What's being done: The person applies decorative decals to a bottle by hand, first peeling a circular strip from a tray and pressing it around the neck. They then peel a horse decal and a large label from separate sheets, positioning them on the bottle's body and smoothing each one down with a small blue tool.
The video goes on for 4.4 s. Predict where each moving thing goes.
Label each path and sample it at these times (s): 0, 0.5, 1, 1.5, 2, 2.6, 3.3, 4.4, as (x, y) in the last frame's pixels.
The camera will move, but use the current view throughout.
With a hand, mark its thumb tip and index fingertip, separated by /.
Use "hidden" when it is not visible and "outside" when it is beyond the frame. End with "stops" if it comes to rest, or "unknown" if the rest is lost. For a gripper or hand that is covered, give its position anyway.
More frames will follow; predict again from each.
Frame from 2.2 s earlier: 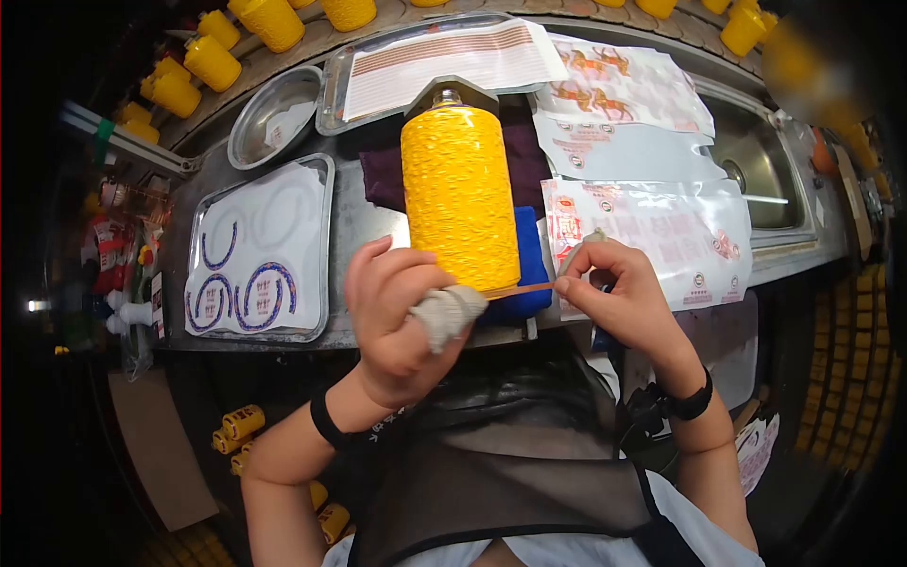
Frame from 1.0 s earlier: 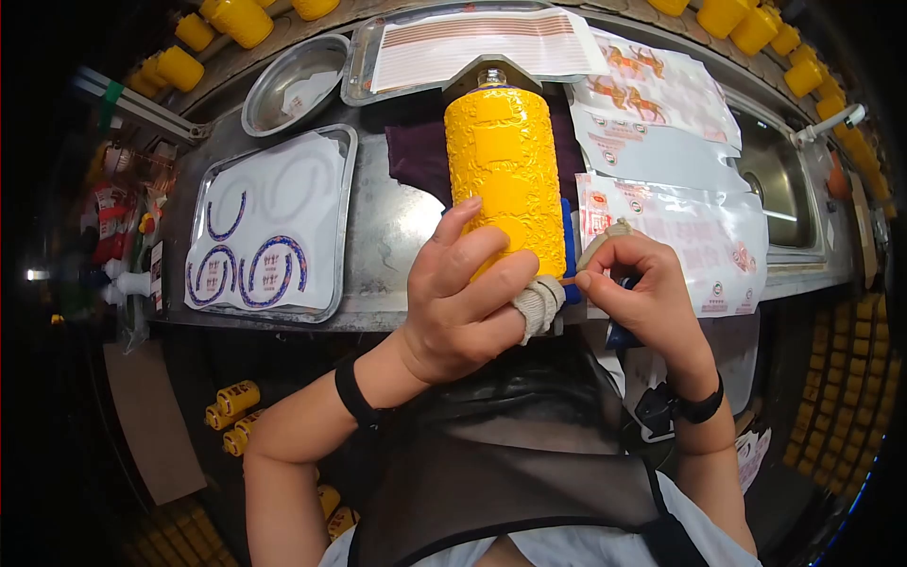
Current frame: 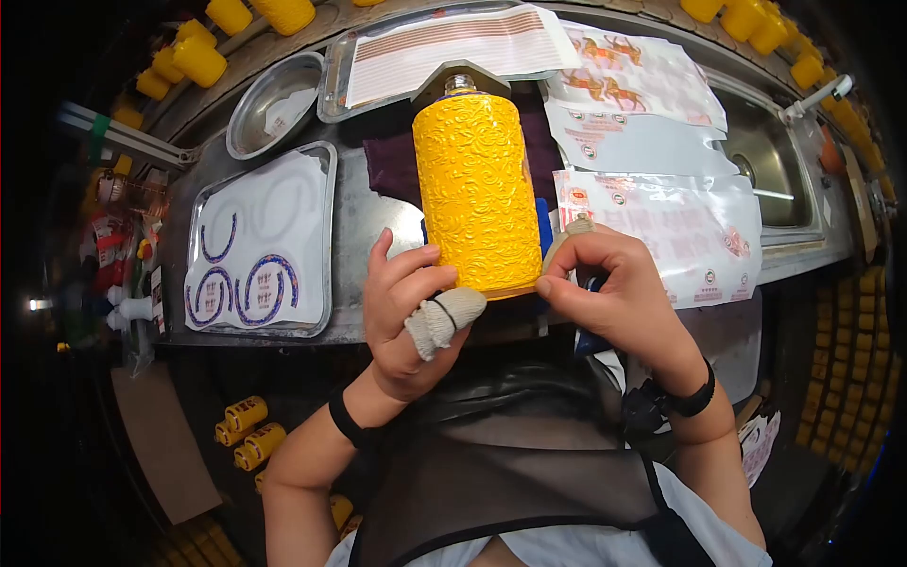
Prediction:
thin brown decal strip: (510, 293) (506, 295) (536, 284) (514, 292) (503, 296) (505, 292) (501, 294) (489, 296)
small blue squeegee: (588, 340) (587, 348) (591, 337) (589, 340) (582, 296) (550, 300) (568, 295) (556, 304)
left hand: (475, 302)/(468, 289) (472, 297)/(462, 282) (510, 305)/(503, 302) (476, 302)/(471, 288) (476, 297)/(465, 281) (455, 302)/(434, 276) (471, 302)/(465, 280) (465, 305)/(439, 275)
right hand: (545, 284)/(560, 285) (545, 295)/(557, 294) (552, 284)/(559, 284) (550, 286)/(559, 286) (541, 293)/(552, 291) (497, 300)/(536, 258) (517, 293)/(539, 255) (511, 296)/(534, 257)

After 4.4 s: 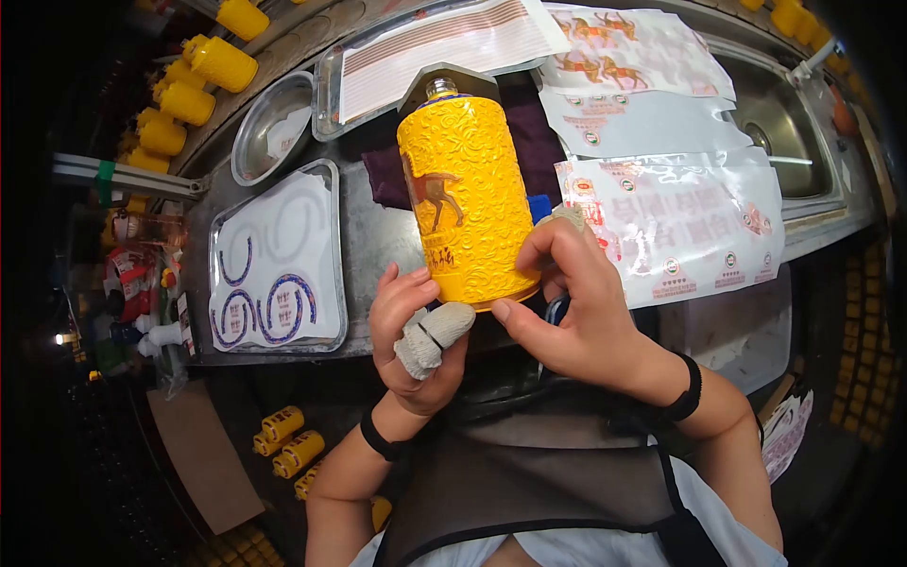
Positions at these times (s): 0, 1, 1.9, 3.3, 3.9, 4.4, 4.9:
thin brown decal strip: (489, 305) (517, 298) (499, 302) (475, 309) (492, 303) stops
left hand: (469, 314)/(436, 289) (487, 311)/(489, 296) (495, 295)/(482, 240) (477, 295)/(429, 227) stops
right hand: (511, 303)/(530, 262) (525, 295)/(534, 262) (568, 309)/(548, 304) (537, 337)/(524, 334) (631, 314)/(633, 295) (603, 312)/(611, 301) (597, 314)/(608, 301)

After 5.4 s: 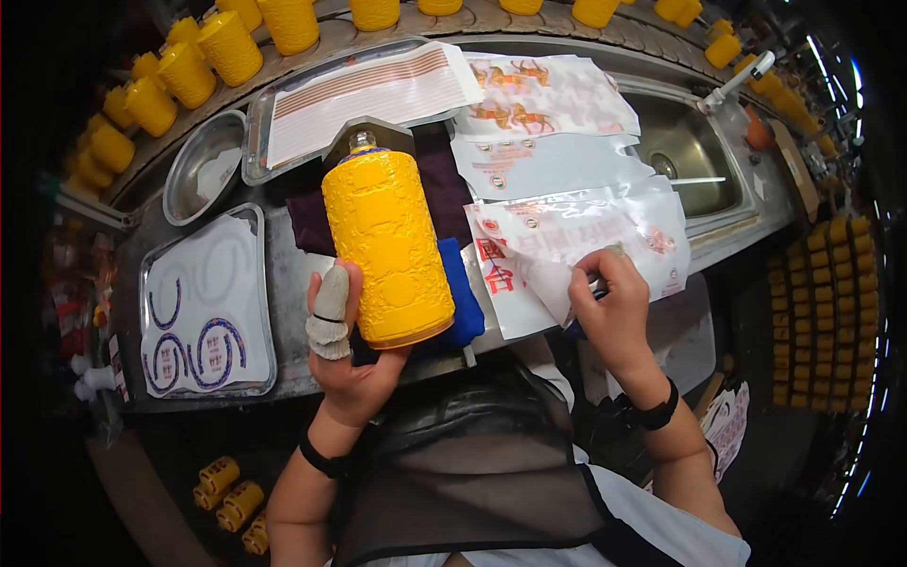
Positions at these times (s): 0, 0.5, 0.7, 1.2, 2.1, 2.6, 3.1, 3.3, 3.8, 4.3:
small blue squeegee: (597, 289) (694, 318) (636, 337) (742, 347) (665, 287) (659, 281) (661, 282) (660, 278) (700, 221) (698, 201)
translucent white cover sheet: (592, 244) (639, 237) (629, 232) (742, 269) hidden hidden hidden hidden hidden hidden
red Chinese character decal: hidden hidden hidden (640, 234) (640, 234) (640, 234) (639, 231) (639, 232) (680, 176) (662, 172)
left hand: (402, 328)/(354, 271) (405, 329)/(349, 271) (406, 329)/(351, 272) (404, 325)/(347, 270) (402, 325)/(344, 271) (402, 325)/(340, 272) (403, 326)/(337, 274) (399, 327)/(334, 274) stops
right hand: (582, 273)/(587, 272) (711, 273)/(728, 260) (640, 279)/(676, 245) (774, 315)/(775, 314) (660, 244)/(660, 220) (647, 241)/(638, 217) (655, 238)/(657, 229) (655, 235)/(659, 234) (691, 177)/(691, 175) (685, 168)/(694, 177)

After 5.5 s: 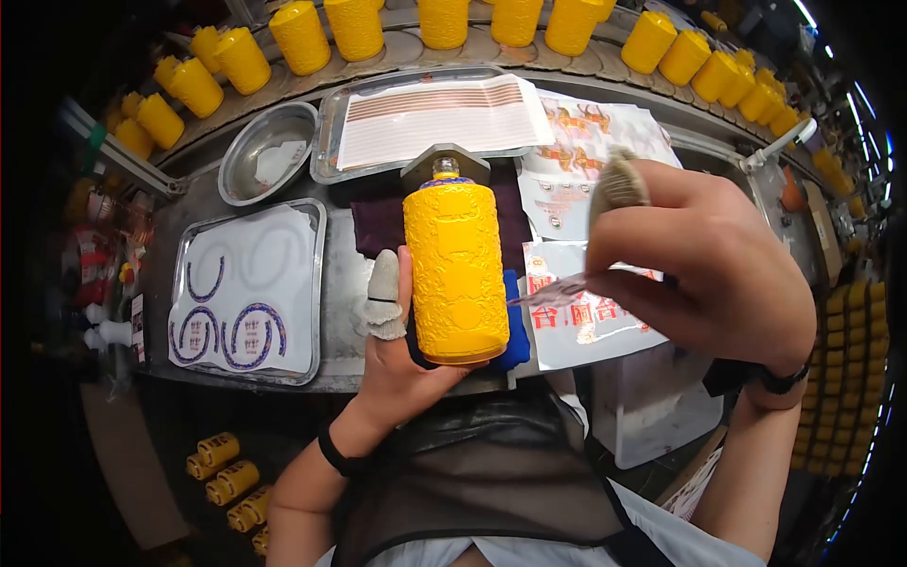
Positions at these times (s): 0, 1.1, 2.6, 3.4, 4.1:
yellow embossed bottle: (455, 266) (453, 262) (446, 253) stops
red Chinese character decal: (553, 292) (457, 251) stops
left hand: (479, 358)/(408, 259) (443, 273)/(392, 218) (447, 284)/(397, 218) unknown
right hand: (616, 271)/(619, 255) (485, 210)/(477, 176) (473, 288)/(451, 211) (469, 280)/(446, 201) (473, 275)/(449, 196)

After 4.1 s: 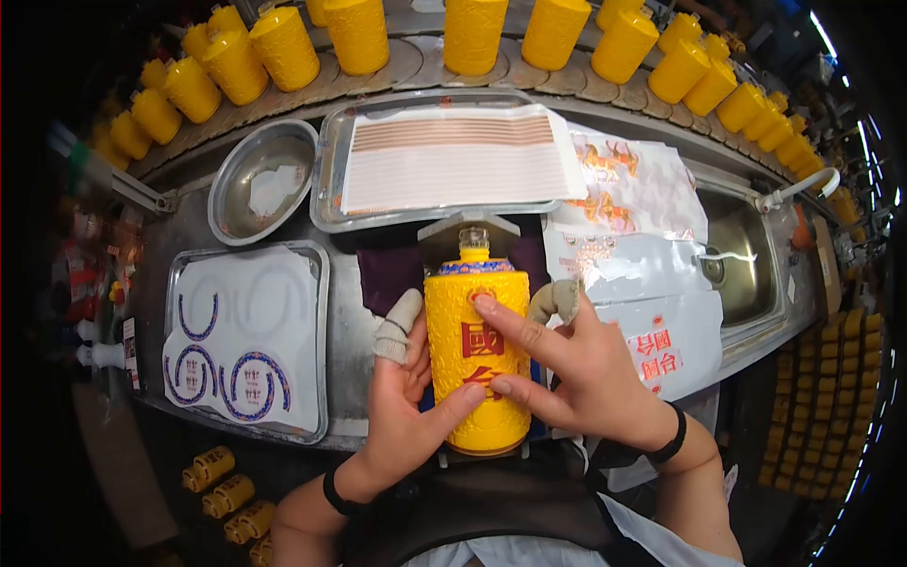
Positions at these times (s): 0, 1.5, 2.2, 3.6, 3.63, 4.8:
small blue squeegee: hidden (562, 384) (552, 389) (500, 316) (505, 267) (496, 426)
right hand: (505, 382)/(487, 305) (502, 397)/(536, 289) (499, 390)/(535, 292) (501, 310)/(494, 279) (499, 277)/(495, 247) (507, 445)/(507, 443)

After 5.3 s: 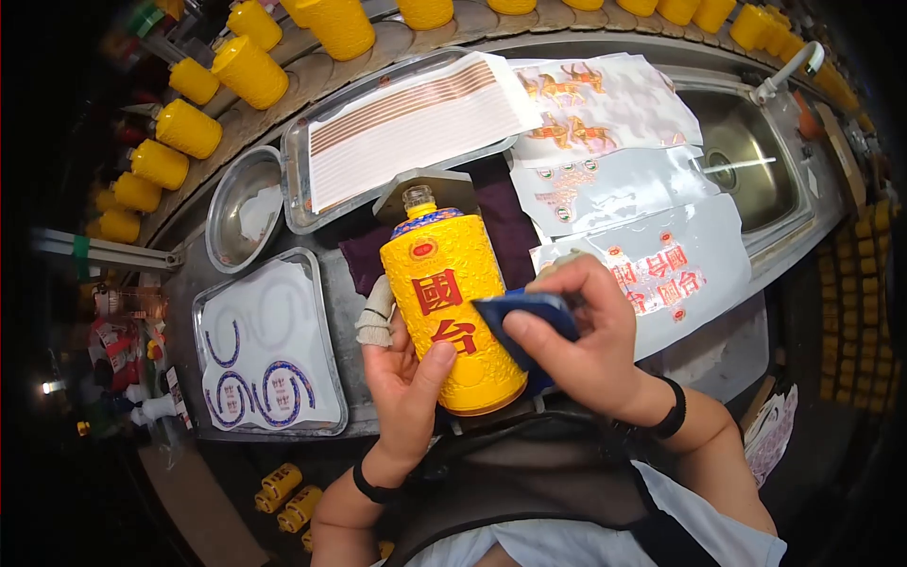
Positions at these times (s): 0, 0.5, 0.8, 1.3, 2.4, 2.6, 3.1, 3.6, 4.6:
small blue squeegee: (526, 320) (550, 305) (541, 363) (541, 375) (544, 366) (542, 368) (543, 371) (548, 372) (540, 306)
left hand: (450, 344)/(394, 279) (476, 366)/(478, 322) (470, 347)/(475, 305) (457, 348)/(471, 301) (467, 344)/(387, 260) (468, 342)/(389, 261) (459, 359)/(417, 283) (467, 362)/(455, 297) (465, 397)/(470, 358)
right hand: (528, 300)/(547, 280) (546, 290)/(548, 269) (494, 346)/(514, 300) (491, 335)/(508, 298) (483, 309)/(508, 295) (481, 307)/(509, 295) (489, 326)/(509, 296) (494, 336)/(506, 296) (547, 283)/(536, 259)

